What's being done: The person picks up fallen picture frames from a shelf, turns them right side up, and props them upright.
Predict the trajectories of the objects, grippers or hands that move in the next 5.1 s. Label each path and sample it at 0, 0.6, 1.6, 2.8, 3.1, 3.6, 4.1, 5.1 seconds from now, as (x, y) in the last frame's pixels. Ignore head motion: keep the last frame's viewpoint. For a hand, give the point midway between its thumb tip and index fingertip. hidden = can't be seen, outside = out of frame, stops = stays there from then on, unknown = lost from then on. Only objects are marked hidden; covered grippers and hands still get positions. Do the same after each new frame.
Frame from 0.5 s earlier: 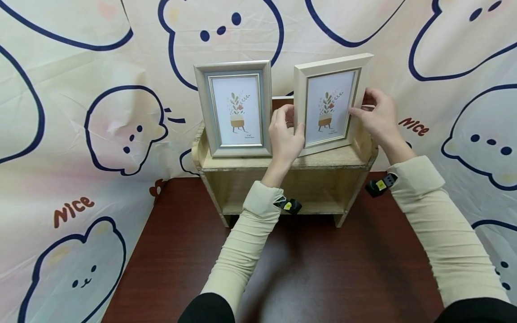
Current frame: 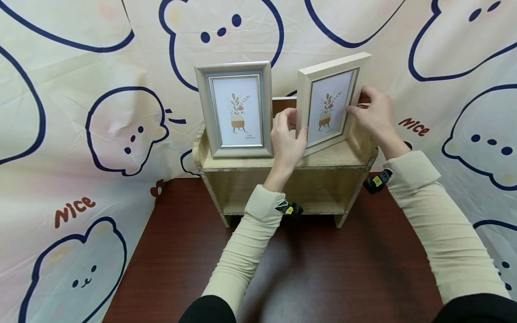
left hand: (296, 119) (298, 121) (299, 123) (309, 118) (313, 120) (318, 121) (310, 123) (304, 125)
right hand: (344, 101) (346, 85) (345, 56) (339, 53) (336, 53) (329, 53) stops

